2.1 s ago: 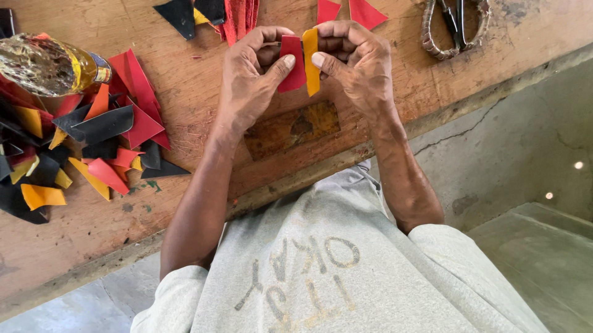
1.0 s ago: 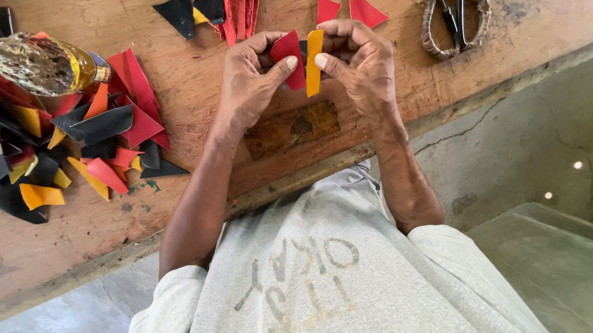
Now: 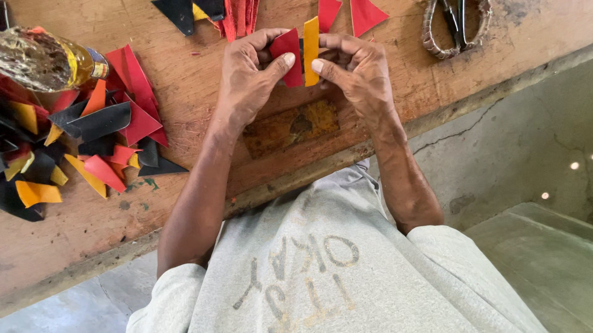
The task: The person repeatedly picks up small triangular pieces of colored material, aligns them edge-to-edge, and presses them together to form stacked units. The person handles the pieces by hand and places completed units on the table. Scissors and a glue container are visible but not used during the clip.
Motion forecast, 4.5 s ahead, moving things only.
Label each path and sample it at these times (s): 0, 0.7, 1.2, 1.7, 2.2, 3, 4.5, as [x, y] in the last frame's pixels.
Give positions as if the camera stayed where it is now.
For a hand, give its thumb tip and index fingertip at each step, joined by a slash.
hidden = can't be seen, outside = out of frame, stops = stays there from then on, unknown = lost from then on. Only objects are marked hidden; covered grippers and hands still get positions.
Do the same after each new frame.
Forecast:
red tapered leather piece: [288, 57] [286, 58] [286, 62] [284, 62] [284, 44] [285, 45] [291, 45]
left hand: [294, 56]/[293, 33] [291, 56]/[291, 32] [295, 55]/[292, 37] [290, 50]/[291, 35] [302, 75]/[283, 14] [299, 73]/[279, 13] [301, 63]/[294, 32]

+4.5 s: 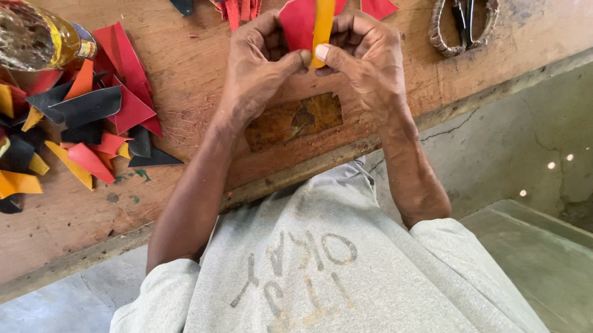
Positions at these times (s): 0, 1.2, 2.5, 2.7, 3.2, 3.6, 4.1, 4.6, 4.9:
red tapered leather piece: [299, 30] [298, 32] [297, 49] [301, 55] [297, 58] [297, 59] [300, 69] [303, 73] [308, 77]
yellow leather strip: [322, 30] [322, 32] [319, 48] [322, 56] [319, 57] [317, 59] [319, 67] [323, 71] [329, 74]
right hand: [318, 45]/[320, 30] [321, 42]/[321, 32] [319, 43]/[325, 45] [325, 39]/[330, 40] [319, 38]/[325, 38] [318, 42]/[324, 43] [318, 41]/[322, 41] [321, 44]/[324, 45] [322, 51]/[329, 54]

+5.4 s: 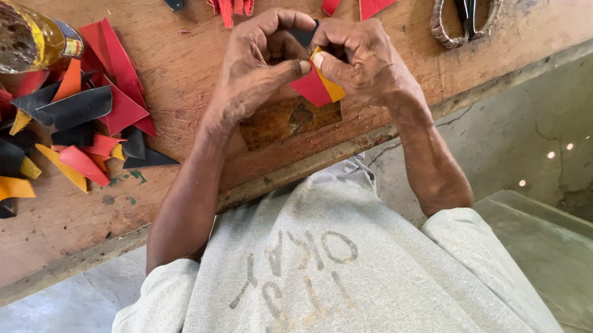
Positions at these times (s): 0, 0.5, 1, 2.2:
red tapered leather piece: [309, 81] [304, 69] [303, 66] [283, 56]
yellow leather strip: [328, 78] [324, 66] [323, 65] [303, 53]
left hand: [309, 65]/[311, 26] [304, 49]/[307, 42] [302, 40]/[301, 39] [303, 52]/[294, 9]
right hand: [315, 58]/[318, 60] [318, 38]/[319, 41] [310, 33]/[312, 35] [310, 55]/[307, 58]

